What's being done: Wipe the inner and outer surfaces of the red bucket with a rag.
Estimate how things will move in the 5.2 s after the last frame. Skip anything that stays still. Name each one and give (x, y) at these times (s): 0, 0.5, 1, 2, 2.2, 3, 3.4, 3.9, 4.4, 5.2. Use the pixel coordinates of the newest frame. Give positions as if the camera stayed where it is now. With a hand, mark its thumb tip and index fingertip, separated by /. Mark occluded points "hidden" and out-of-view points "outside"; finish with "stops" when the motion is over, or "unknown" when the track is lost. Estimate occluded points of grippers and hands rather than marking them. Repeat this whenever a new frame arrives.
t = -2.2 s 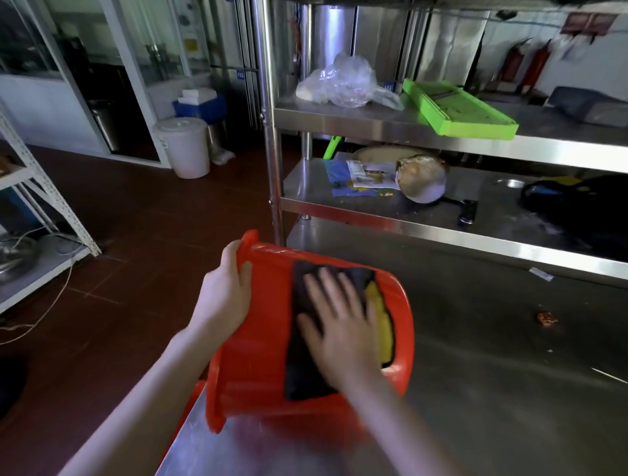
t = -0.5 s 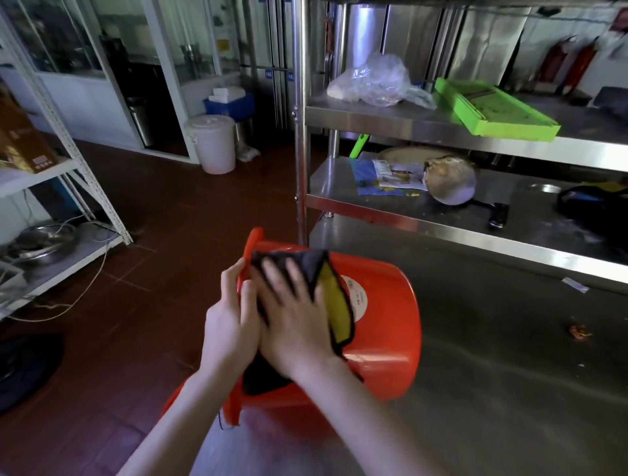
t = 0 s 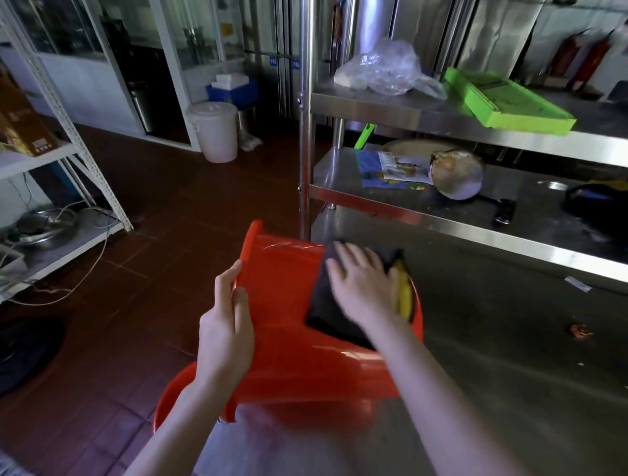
red plastic bucket: (314, 329) (307, 333) (292, 330) (303, 326) (303, 323) (304, 329) (305, 307) (307, 319) (304, 319) (296, 298)
dark gray and yellow rag: (358, 294) (371, 301) (298, 332) (380, 307) (379, 296) (286, 320) (363, 309) (287, 279) (393, 299) (376, 346)
left hand: (239, 286)/(245, 261) (218, 340)/(225, 305) (234, 239)/(224, 228) (212, 302)/(219, 283) (217, 287)/(219, 268) (232, 245)/(219, 219) (232, 252)/(234, 239) (216, 282)/(219, 261) (209, 294)/(211, 271) (251, 235)/(240, 235)
right hand: (330, 258)/(335, 239) (348, 257)/(353, 248) (266, 337)/(265, 293) (360, 266)/(362, 255) (352, 253)/(353, 250) (246, 316)/(248, 274) (344, 292)/(353, 262) (251, 255)/(254, 229) (373, 258)/(370, 258) (359, 380)/(344, 342)

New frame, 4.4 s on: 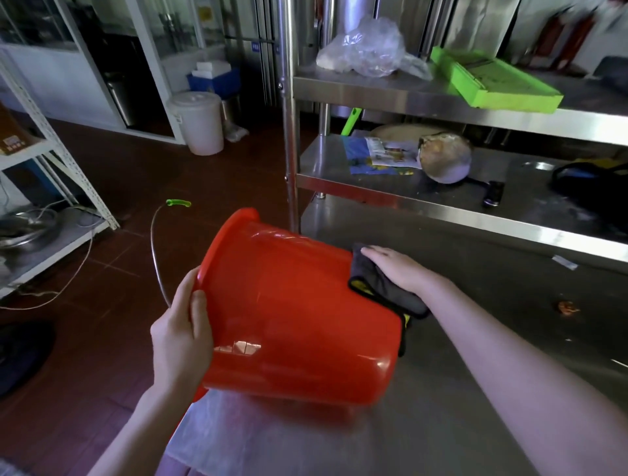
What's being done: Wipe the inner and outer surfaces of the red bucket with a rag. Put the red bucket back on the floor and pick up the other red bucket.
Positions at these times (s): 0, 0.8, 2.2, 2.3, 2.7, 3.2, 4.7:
red plastic bucket: (294, 312) (286, 290) (239, 295) (228, 298) (162, 263) (107, 231) (162, 269)
dark gray and yellow rag: (385, 287) (369, 330) (369, 346) stops
left hand: (193, 292)/(195, 267) (235, 229)/(224, 229) (167, 258)/(129, 218) (157, 261)/(123, 228) (131, 287)/(102, 263) (71, 276)/(67, 274) (162, 312)/(160, 307)
right hand: (362, 246)/(360, 246) (352, 370)/(336, 333) (313, 240)/(329, 239) (299, 243)/(320, 239) (245, 254)/(270, 229) (208, 245)/(233, 218) (230, 303)/(242, 290)

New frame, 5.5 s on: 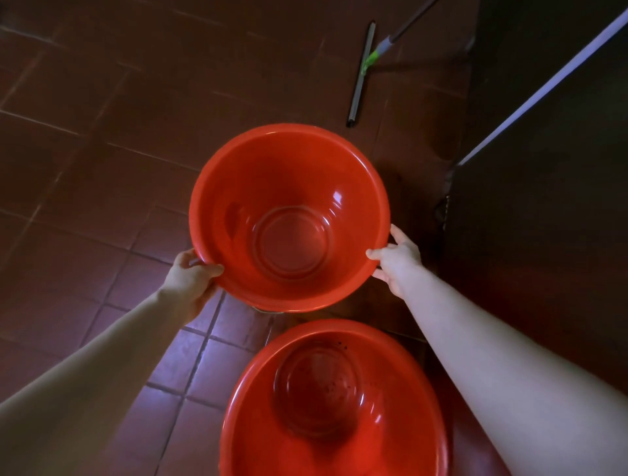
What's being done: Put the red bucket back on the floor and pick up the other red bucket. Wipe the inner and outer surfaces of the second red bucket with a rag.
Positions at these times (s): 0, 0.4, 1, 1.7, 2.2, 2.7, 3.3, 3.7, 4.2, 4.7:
red plastic bucket: (332, 407) (332, 407) (333, 449) hidden hidden hidden hidden hidden hidden hidden
left hand: (220, 271)/(208, 252) (225, 266)/(218, 247) (241, 456)/(233, 416) unknown
right hand: (368, 256)/(383, 225) (364, 255)/(384, 229) (411, 411)/(423, 360) outside unknown

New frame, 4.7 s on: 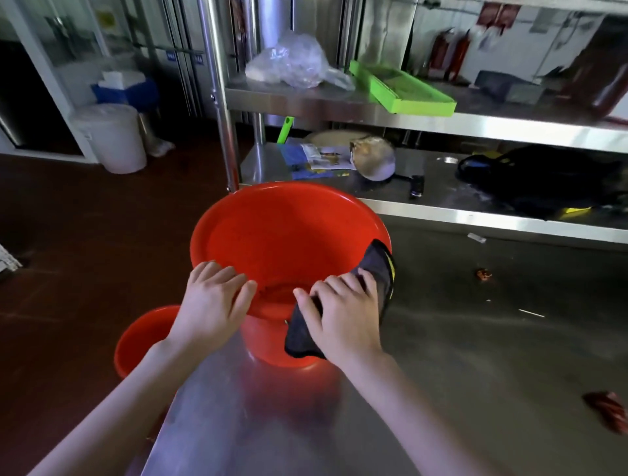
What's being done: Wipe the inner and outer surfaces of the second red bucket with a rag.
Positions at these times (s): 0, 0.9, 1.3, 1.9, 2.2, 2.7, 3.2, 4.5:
red plastic bucket: (289, 265) (282, 266) (289, 269) (279, 273) (275, 278) (293, 278) (275, 278) (275, 277)
dark gray and yellow rag: (343, 299) (354, 300) (376, 291) (372, 287) (361, 304) (357, 323) (376, 273) (347, 318)
left hand: (245, 276)/(236, 305) (279, 325)/(271, 303) (258, 307)/(238, 292) (276, 320)/(268, 314) (264, 320)/(261, 305) (261, 324)/(242, 310) (238, 303)/(230, 294) (263, 332)/(256, 319)
right hand: (307, 283)/(319, 301) (323, 288)/(325, 299) (352, 279)/(355, 300) (353, 276)/(354, 297) (333, 294)/(338, 311) (319, 310)/(322, 328) (366, 268)/(366, 283) (306, 306)/(312, 323)

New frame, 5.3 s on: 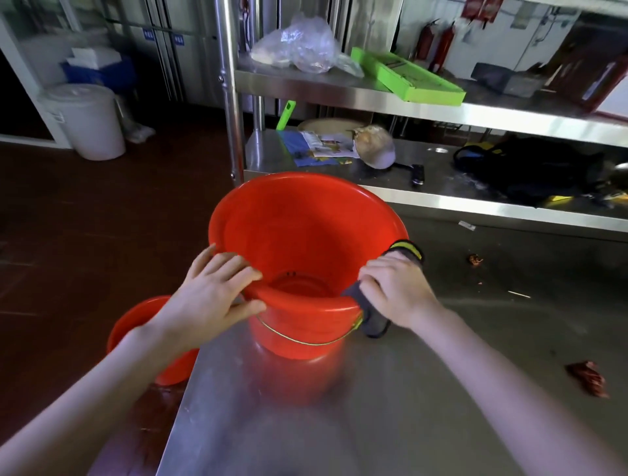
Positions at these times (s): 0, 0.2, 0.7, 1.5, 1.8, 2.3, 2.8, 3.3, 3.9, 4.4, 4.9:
red plastic bucket: (306, 260) (307, 261) (311, 264) (314, 268) (313, 267) (315, 266) (315, 270) (308, 288) (315, 277) (321, 276) (339, 262)
dark gray and yellow rag: (383, 287) (390, 264) (383, 297) (390, 294) (392, 294) (399, 273) (365, 321) (344, 386) (342, 340) (344, 329) (340, 307)
left hand: (267, 304)/(256, 284) (271, 307)/(258, 285) (279, 314)/(266, 293) (260, 306)/(257, 285) (277, 314)/(264, 296) (263, 303)/(258, 282) (286, 309)/(284, 299) (201, 280)/(188, 229) (233, 310)/(207, 283) (251, 308)/(224, 291) (267, 310)/(237, 294)
right hand: (364, 275)/(369, 291) (395, 253)/(392, 270) (364, 282)/(372, 300) (376, 282)/(380, 297) (380, 279)/(381, 297) (398, 262)/(401, 278) (307, 314)/(331, 327) (287, 427)/(304, 392) (315, 366)/(315, 347) (325, 341)/(314, 319) (322, 305)/(326, 285)

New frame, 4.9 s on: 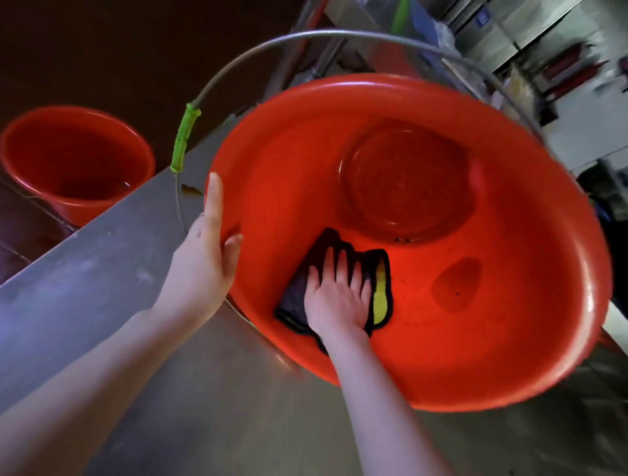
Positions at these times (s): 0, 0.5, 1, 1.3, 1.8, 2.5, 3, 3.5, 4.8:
red plastic bucket: (404, 240) (413, 234) (403, 230) (409, 233) (399, 235) (380, 206) (389, 212) (391, 216) (398, 225)
dark gray and yellow rag: (334, 287) (316, 287) (334, 257) (312, 271) (343, 243) (309, 263) (299, 292) (331, 231) (301, 295)
left hand: (239, 233)/(205, 176) (254, 286)/(212, 247) (255, 288)/(207, 248) (255, 287)/(212, 244) (233, 239)/(238, 208) (241, 292)/(241, 273) (247, 282)/(251, 274) (249, 306)/(248, 257) (267, 303)/(266, 248)
right hand: (314, 270)/(334, 248) (290, 277)/(306, 246) (317, 241)/(333, 221) (291, 257)/(311, 229) (324, 227)/(337, 209) (286, 251)/(300, 222) (269, 284)/(284, 250) (315, 209)/(329, 195) (261, 299)/(269, 254)

